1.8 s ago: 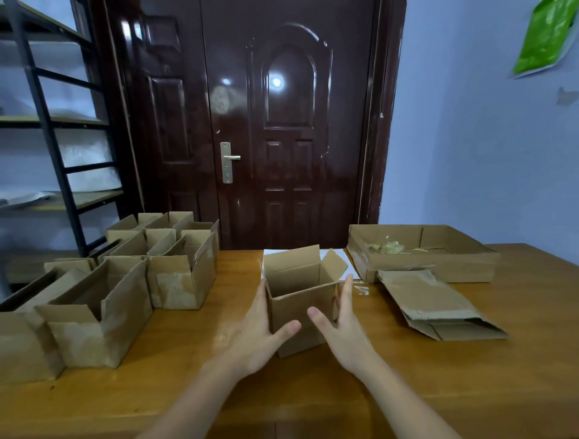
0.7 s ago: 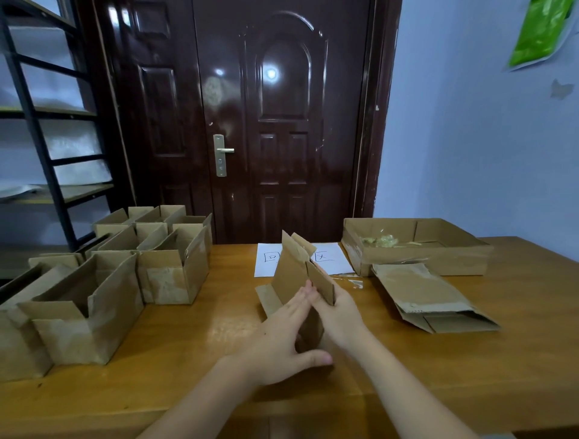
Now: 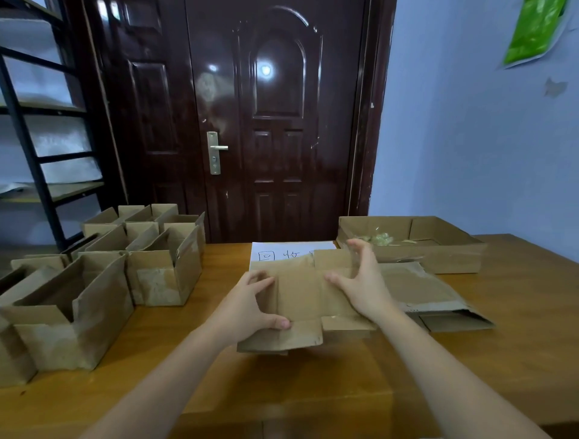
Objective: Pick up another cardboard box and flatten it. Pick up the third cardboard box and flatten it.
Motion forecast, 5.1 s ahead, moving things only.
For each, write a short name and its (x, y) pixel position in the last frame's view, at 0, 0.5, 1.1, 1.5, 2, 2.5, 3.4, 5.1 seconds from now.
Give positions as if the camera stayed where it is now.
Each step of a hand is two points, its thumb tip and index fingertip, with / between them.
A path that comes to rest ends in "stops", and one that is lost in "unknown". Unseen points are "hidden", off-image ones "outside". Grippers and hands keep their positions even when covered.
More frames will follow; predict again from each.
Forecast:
small brown cardboard box: (303, 300) (299, 310) (298, 328) (299, 328) (357, 268) (415, 296) (410, 296) (431, 279)
left hand: (294, 322)/(273, 274) (292, 325)/(265, 281) (291, 346)/(276, 306) (291, 346)/(277, 303) (353, 290)/(330, 252) (418, 308)/(391, 284) (416, 308)/(394, 288) (185, 311)/(179, 278)
right hand: (323, 274)/(344, 241) (320, 327)/(315, 282) (319, 342)/(312, 307) (318, 341)/(313, 308) (385, 278)/(377, 246) (445, 309)/(437, 294) (424, 299)/(424, 292) (191, 293)/(179, 269)

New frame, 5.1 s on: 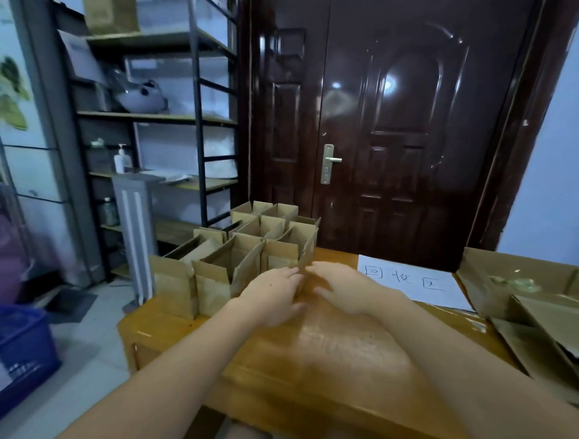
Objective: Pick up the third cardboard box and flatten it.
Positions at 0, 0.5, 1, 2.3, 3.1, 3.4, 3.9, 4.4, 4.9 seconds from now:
small taped cardboard box: (229, 273) (222, 278) (237, 279) (423, 315) (415, 318) (414, 319) (414, 321) (414, 307) (411, 309)
right hand: (315, 286)/(307, 263) (222, 281)/(226, 256) (263, 281)/(252, 278) (468, 285)/(462, 271) (444, 324)/(443, 284) (438, 337)/(441, 286) (426, 324)/(439, 284) (430, 318)/(473, 282) (420, 360)/(443, 312)

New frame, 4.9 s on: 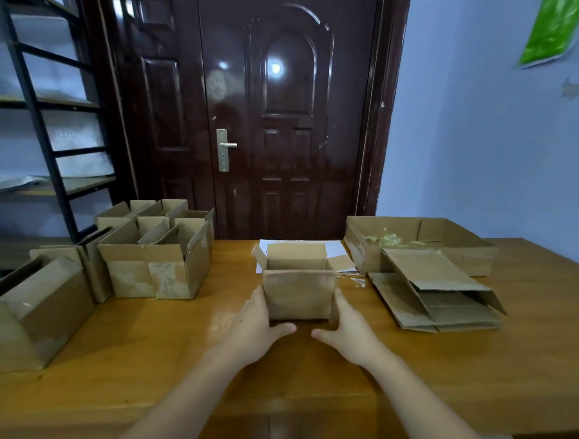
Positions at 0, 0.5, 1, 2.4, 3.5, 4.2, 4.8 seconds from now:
small taped cardboard box: (299, 284) (295, 261) (295, 291) (290, 301) (293, 295) (292, 293) (293, 287)
left hand: (299, 322)/(270, 280) (287, 290)/(256, 242) (285, 291)/(261, 249) (293, 318)/(295, 286) (300, 315)/(299, 279) (300, 311)/(299, 280) (310, 311)/(298, 271)
right hand: (311, 329)/(326, 280) (323, 268)/(333, 244) (310, 265)/(323, 249) (311, 306)/(298, 286) (306, 309)/(302, 287) (306, 297)/(307, 292) (304, 298)/(302, 287)

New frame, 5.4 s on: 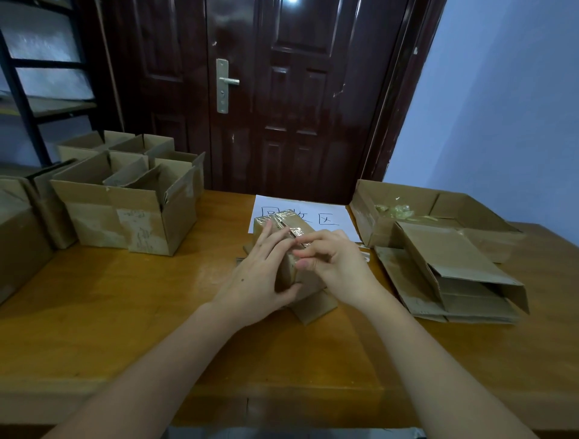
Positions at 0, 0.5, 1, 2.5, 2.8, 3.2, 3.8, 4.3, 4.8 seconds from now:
left hand: (302, 281)/(295, 233) (299, 282)/(293, 234) (295, 282)/(295, 233) (294, 279)/(289, 235) (295, 280)/(291, 237) (296, 279)/(289, 230) (293, 281)/(289, 232) (291, 282)/(286, 221) (291, 282)/(291, 231)
right hand: (298, 262)/(292, 254) (305, 243)/(301, 243) (316, 236)/(313, 242) (275, 256)/(292, 250) (283, 246)/(292, 251) (273, 258)/(278, 239) (288, 251)/(282, 250) (292, 258)/(289, 261) (291, 259)/(289, 257)

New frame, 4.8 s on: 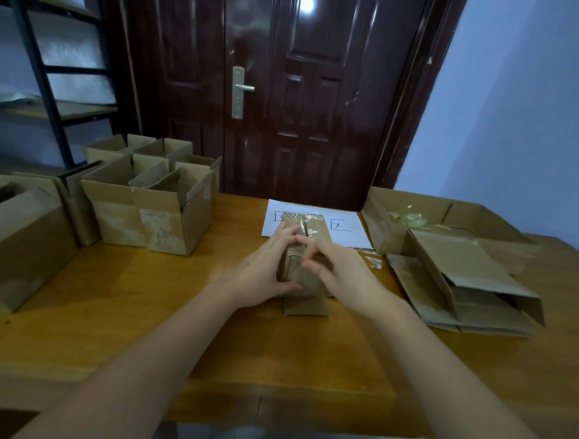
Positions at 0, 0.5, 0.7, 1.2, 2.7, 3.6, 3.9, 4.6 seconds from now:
small taped cardboard box: (304, 259) (305, 258) (305, 257) (306, 257) (311, 268) (311, 267) (313, 267) (319, 265)
left hand: (305, 285)/(305, 235) (304, 284)/(303, 236) (303, 283)/(303, 237) (298, 282)/(304, 237) (300, 294)/(282, 227) (295, 292)/(289, 248) (300, 293)/(285, 232) (311, 279)/(289, 233)
right hand: (305, 263)/(304, 261) (308, 264)/(308, 240) (312, 261)/(312, 245) (312, 250)/(307, 245) (292, 234)/(280, 221) (284, 246)/(287, 251) (287, 242)/(285, 244) (289, 268)/(289, 255)

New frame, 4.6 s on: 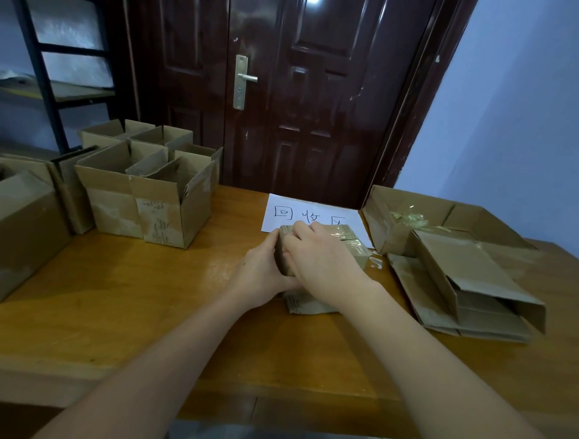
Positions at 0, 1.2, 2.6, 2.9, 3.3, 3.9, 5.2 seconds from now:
right hand: (291, 266)/(291, 252) (301, 246)/(302, 242) (328, 221)/(323, 231) (317, 237)/(312, 239) (297, 242)/(303, 246) (321, 225)/(318, 234) (309, 242)/(303, 249)

